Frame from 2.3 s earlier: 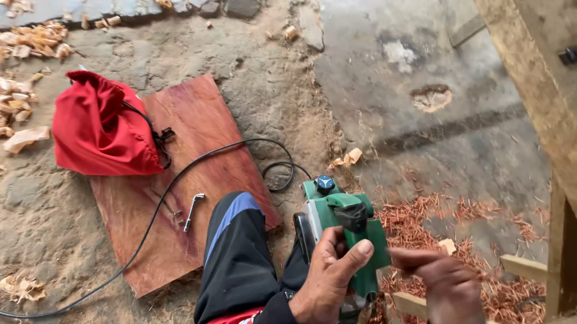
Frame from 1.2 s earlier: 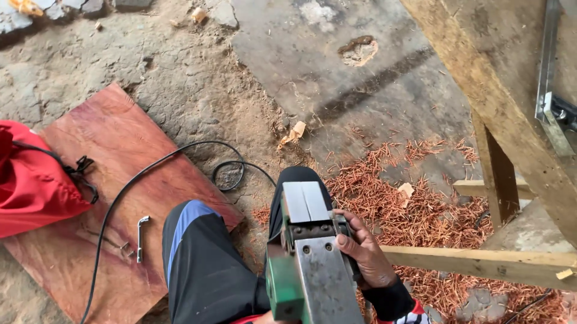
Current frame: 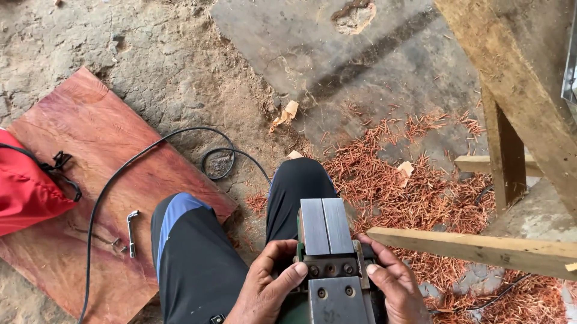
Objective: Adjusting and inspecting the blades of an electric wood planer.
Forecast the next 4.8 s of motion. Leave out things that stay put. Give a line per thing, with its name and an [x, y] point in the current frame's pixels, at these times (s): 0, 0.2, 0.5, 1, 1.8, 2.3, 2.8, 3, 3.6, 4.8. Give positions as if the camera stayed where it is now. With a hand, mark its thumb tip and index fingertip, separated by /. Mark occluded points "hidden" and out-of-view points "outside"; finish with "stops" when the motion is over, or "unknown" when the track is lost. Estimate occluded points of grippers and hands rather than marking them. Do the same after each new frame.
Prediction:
left hand: [302, 262]/[300, 247] [304, 262]/[301, 247] [306, 268]/[294, 254] [318, 273]/[317, 264] [326, 270]/[318, 260] [319, 271]/[311, 263] [319, 268]/[311, 263] [321, 275]/[313, 264] [322, 275]/[311, 266] [302, 290]/[299, 268]
right hand: [371, 268]/[361, 239] [375, 273]/[364, 239] [373, 270]/[363, 239] [361, 264]/[365, 253] [352, 267]/[364, 257] [351, 264]/[365, 257] [349, 265]/[364, 258] [353, 267]/[363, 259] [352, 268]/[360, 260] [377, 276]/[369, 263]

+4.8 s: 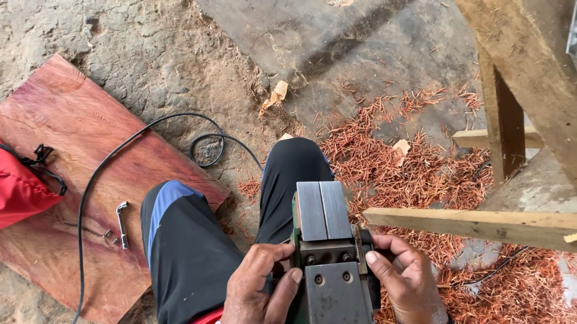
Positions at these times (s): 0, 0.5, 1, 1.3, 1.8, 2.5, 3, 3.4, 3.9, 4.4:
green electric wood planer: [328, 257] [323, 235] [314, 229] [313, 233] [312, 234] [319, 244] [320, 244] [321, 245] [322, 236] [320, 225]
left hand: [296, 271]/[291, 250] [292, 228]/[290, 214] [285, 230]/[284, 218] [285, 233]/[285, 223] [287, 241]/[285, 225] [296, 249]/[289, 240] [297, 251]/[289, 239] [297, 252]/[291, 239] [287, 242]/[287, 234] [288, 237]/[286, 231]
right hand: [371, 255]/[364, 243] [361, 220]/[355, 214] [348, 216]/[344, 210] [348, 222]/[348, 214] [348, 227]/[350, 219] [358, 240]/[349, 233] [359, 244]/[349, 237] [356, 245]/[349, 236] [360, 231]/[358, 225] outside

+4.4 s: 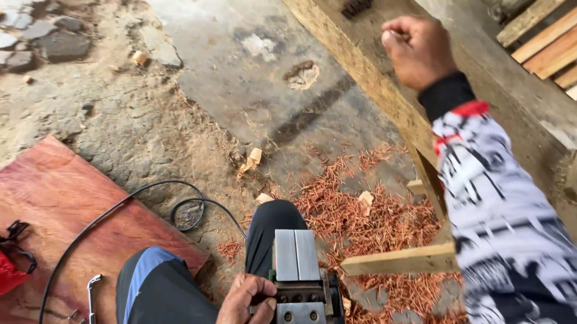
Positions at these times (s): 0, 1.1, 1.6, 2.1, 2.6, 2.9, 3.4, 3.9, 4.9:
green electric wood planer: [301, 286] [299, 263] [299, 274] [301, 286] [297, 294] [299, 296] [296, 296] stops
planer blade with slotted metal holder: [357, 8] [366, 21] [410, 43] [414, 40] [298, 275] [297, 279] [292, 280] stops
left hand: [269, 300]/[268, 294] [272, 283]/[270, 280] [270, 287]/[270, 282] [270, 292]/[268, 288] [269, 298]/[267, 293] [269, 298]/[268, 293] [268, 298]/[266, 294] [271, 286]/[270, 286] [270, 286]/[271, 282]
right hand: [387, 36]/[386, 33] [359, 34]/[370, 33] [435, 25]/[431, 28] [430, 59]/[437, 63] [324, 280]/[317, 276] [322, 285]/[317, 279] [316, 286]/[314, 280] [315, 290]/[311, 282] [317, 290]/[315, 281]

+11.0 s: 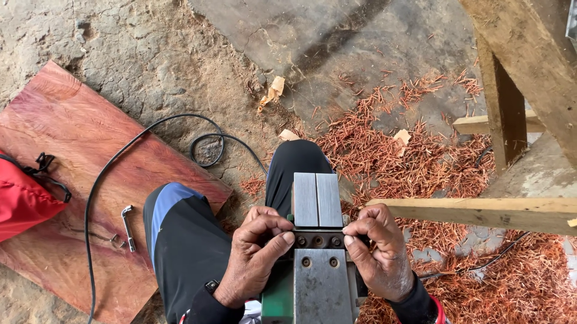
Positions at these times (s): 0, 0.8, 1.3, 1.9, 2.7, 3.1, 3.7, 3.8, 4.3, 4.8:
green electric wood planer: [317, 251] [318, 251] [319, 246] [322, 227] [328, 225] [315, 235] outside outside outside outside
planer blade with slotted metal holder: [317, 230] [319, 230] [321, 225] [320, 222] [325, 206] [311, 218] outside outside outside outside
small metal bolt: [114, 237] [114, 237] [114, 237] [114, 237] [114, 237] [114, 237] [114, 237] [114, 237] [114, 237] [94, 260]
left hand: [291, 238]/[290, 231] [306, 236]/[289, 215] [310, 233]/[291, 216] [306, 224]/[291, 212] [311, 213]/[296, 200] [295, 225]/[276, 213] outside outside outside outside
right hand: [347, 238]/[348, 234] [345, 238]/[348, 234] [344, 236]/[347, 233] outside [371, 171]/[365, 166] [341, 176]/[311, 185] [157, 308]/[151, 323] outside outside [100, 265]/[105, 257]

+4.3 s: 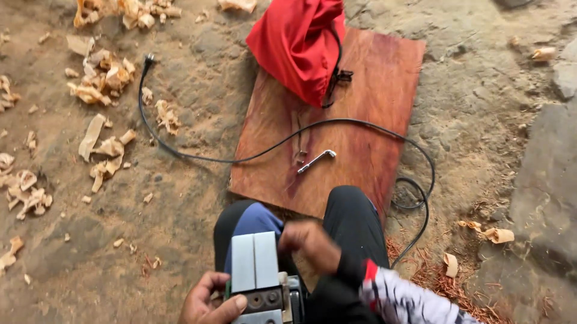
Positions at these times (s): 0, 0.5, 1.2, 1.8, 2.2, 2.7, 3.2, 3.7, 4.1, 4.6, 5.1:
green electric wood planer: [258, 290] [270, 278] [265, 300] [272, 310] [274, 307] [273, 304] stops
small metal bolt: [301, 153] [305, 156] [315, 165] [277, 295] hidden hidden hidden hidden hidden hidden hidden
left hand: [236, 299]/[229, 280] [247, 295]/[243, 276] [252, 293]/[248, 271] [264, 297]/[249, 275] [267, 296]/[250, 271] [265, 294]/[249, 268] stops
right hand: [291, 224]/[286, 239] [295, 149]/[300, 148] [313, 173]/[312, 168] [280, 307]/[276, 298] [276, 303]/[278, 293] [274, 306]/[276, 295] [273, 306]/[282, 292] [268, 308]/[278, 291] [268, 306]/[281, 291] [269, 305]/[279, 292] [271, 302]/[284, 289]

